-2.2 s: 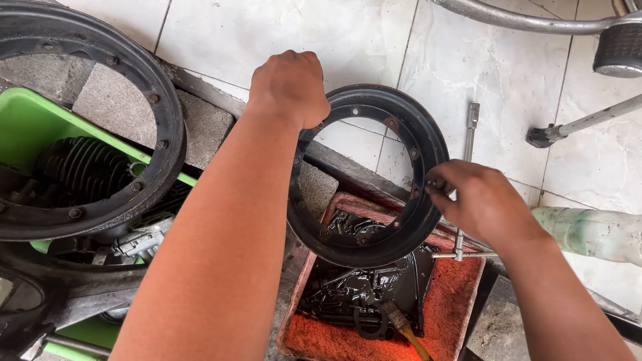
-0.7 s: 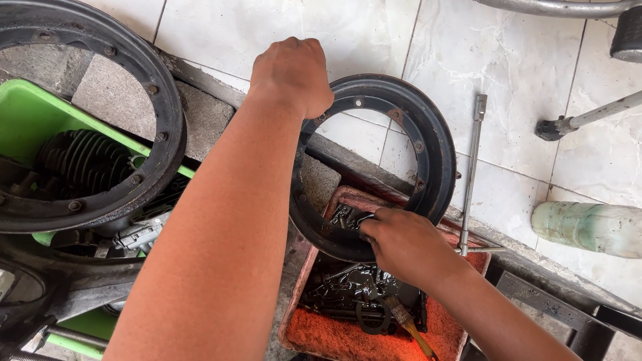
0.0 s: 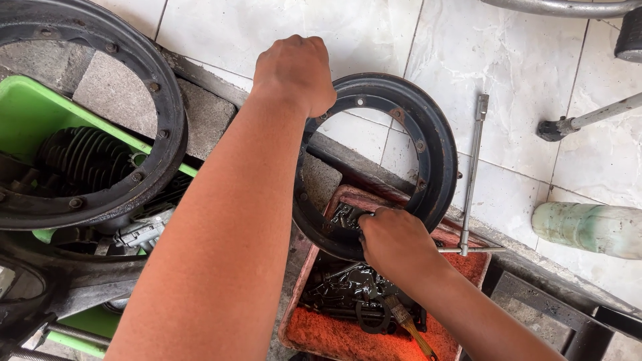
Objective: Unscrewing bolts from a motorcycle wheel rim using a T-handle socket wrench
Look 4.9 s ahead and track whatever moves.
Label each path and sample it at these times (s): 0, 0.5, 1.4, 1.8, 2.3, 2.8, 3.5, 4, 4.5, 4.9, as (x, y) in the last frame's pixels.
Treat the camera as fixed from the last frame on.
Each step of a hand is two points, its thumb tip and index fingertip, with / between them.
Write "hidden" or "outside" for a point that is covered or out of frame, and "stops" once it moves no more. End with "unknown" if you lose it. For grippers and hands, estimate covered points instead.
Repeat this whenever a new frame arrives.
small dark bolt: (459, 174) (459, 174) (459, 174) (459, 174) (459, 174) (459, 174) (458, 174) (467, 171) (422, 184) (421, 185)
right hand: (374, 234)/(377, 242) (377, 239)/(375, 240) (381, 236)/(365, 225) (363, 229)/(362, 207) (363, 243)/(354, 203) (370, 227)/(368, 204) (464, 186)/(463, 169) (461, 181)/(458, 156) (427, 194)/(429, 186) (430, 187)/(438, 192)

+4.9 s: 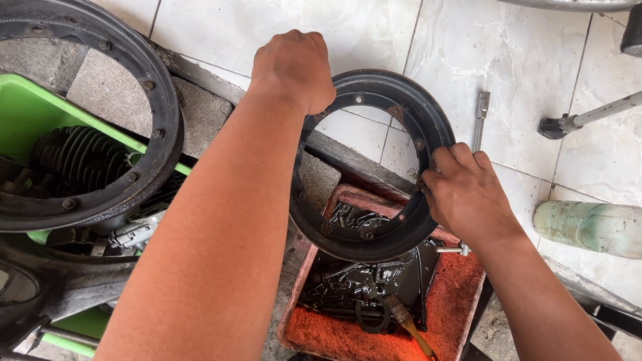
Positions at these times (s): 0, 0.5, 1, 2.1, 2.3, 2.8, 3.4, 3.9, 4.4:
metal T-handle socket wrench: (478, 140) (478, 140) (478, 140) (478, 140) (478, 140) (478, 140) (478, 140) (478, 140) (469, 184)
left hand: (304, 90)/(309, 59) (303, 90)/(309, 58) (304, 90)/(309, 58) (302, 92)/(309, 58) (302, 90)/(309, 58) (304, 91)/(309, 60) (303, 91)/(310, 62) (305, 93)/(310, 61) (301, 94)/(305, 73)
right hand: (431, 188)/(439, 192) (427, 190)/(437, 188) (425, 182)/(433, 184) (435, 191)/(435, 182) (437, 191)/(435, 182) (435, 189)/(435, 184) (444, 191)/(435, 187) (466, 155)/(467, 156) (445, 255)/(455, 238)

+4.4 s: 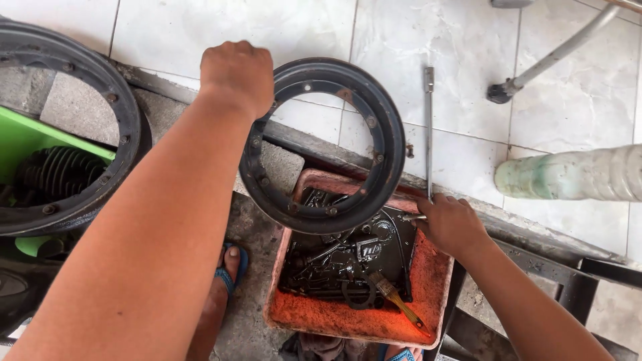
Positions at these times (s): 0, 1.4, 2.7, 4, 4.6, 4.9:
metal T-handle socket wrench: (429, 155) (489, 186) (475, 168) (477, 163) (479, 154) (488, 154)
left hand: (251, 87)/(254, 69) (350, 312)/(342, 269) (349, 312)/(329, 305) (349, 305)/(338, 284) (348, 298)/(337, 281) (340, 269)/(331, 242)
right hand: (414, 223)/(423, 207) (555, 225)/(570, 220) (529, 190)/(530, 153) (552, 149)/(547, 122) (540, 135)/(578, 78) (570, 198)/(568, 126)

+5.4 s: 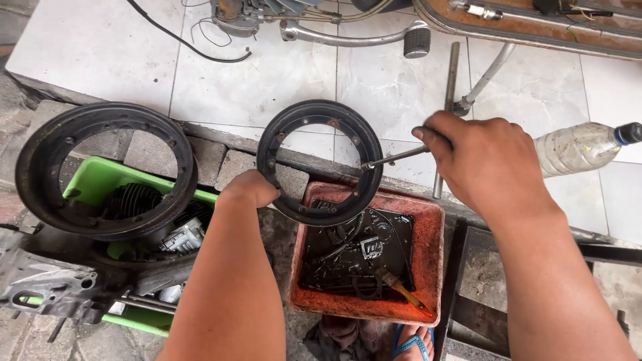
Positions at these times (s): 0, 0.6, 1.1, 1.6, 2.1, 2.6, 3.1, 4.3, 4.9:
left hand: (275, 193)/(267, 197) (253, 167)/(258, 168) (258, 164)/(261, 164) stops
right hand: (422, 135)/(434, 134) (437, 150)/(458, 87) (433, 138)/(449, 119) (455, 158)/(460, 121) (472, 151)/(445, 113) (436, 132)/(436, 113) (437, 148)/(463, 84) (426, 150)/(421, 120) (440, 170)/(455, 127)

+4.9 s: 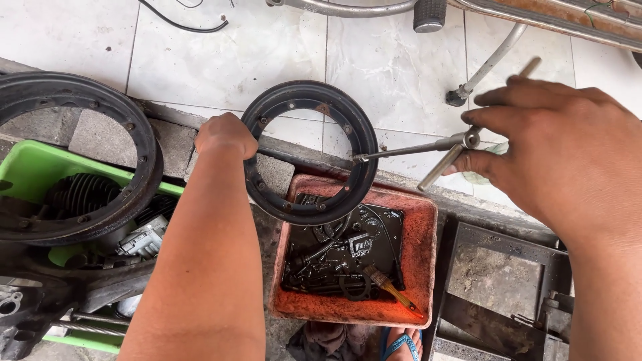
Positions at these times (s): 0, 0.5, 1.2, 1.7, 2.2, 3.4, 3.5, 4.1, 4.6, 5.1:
metal T-handle socket wrench: (421, 148) (418, 144) (413, 146) (418, 146) (423, 145) (431, 162) (436, 165) (422, 158) (406, 151) (470, 148)
left hand: (235, 151)/(240, 150) (237, 152)/(240, 151) (238, 154)/(233, 146) (245, 147)/(231, 143) (427, 32)/(426, 64) (464, 67)/(434, 97) (469, 71)/(440, 102) (264, 151)/(240, 137) (245, 141)/(239, 135) (254, 156)/(245, 136)
right hand: (458, 165)/(476, 114) (431, 159)/(482, 136) (415, 127)/(471, 181) (425, 113)/(457, 118) (434, 124)/(462, 127) (441, 145)/(461, 140) (445, 150)/(465, 137) (421, 142)/(425, 140) (417, 123)/(416, 157) (506, 164)/(479, 161)

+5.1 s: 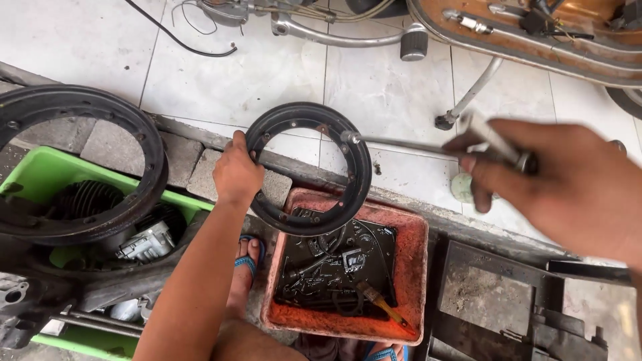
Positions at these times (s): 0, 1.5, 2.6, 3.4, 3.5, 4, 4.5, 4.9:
metal T-handle socket wrench: (441, 150) (373, 211) (372, 191) (385, 193) (387, 194) (379, 195) (371, 202) (362, 212)
left hand: (252, 165)/(244, 146) (344, 145)/(320, 138) (341, 199)/(340, 184) (351, 203)/(362, 200) (348, 207)/(361, 202) (340, 186)/(359, 175) (393, 241)/(355, 196) (319, 184)/(346, 99)
right hand: (471, 164)/(450, 163) (404, 220)/(383, 186) (419, 215)/(414, 182) (432, 208)/(424, 205) (435, 207)/(428, 206) (407, 225)/(392, 161) (412, 237)/(384, 202) (354, 217)/(353, 199)

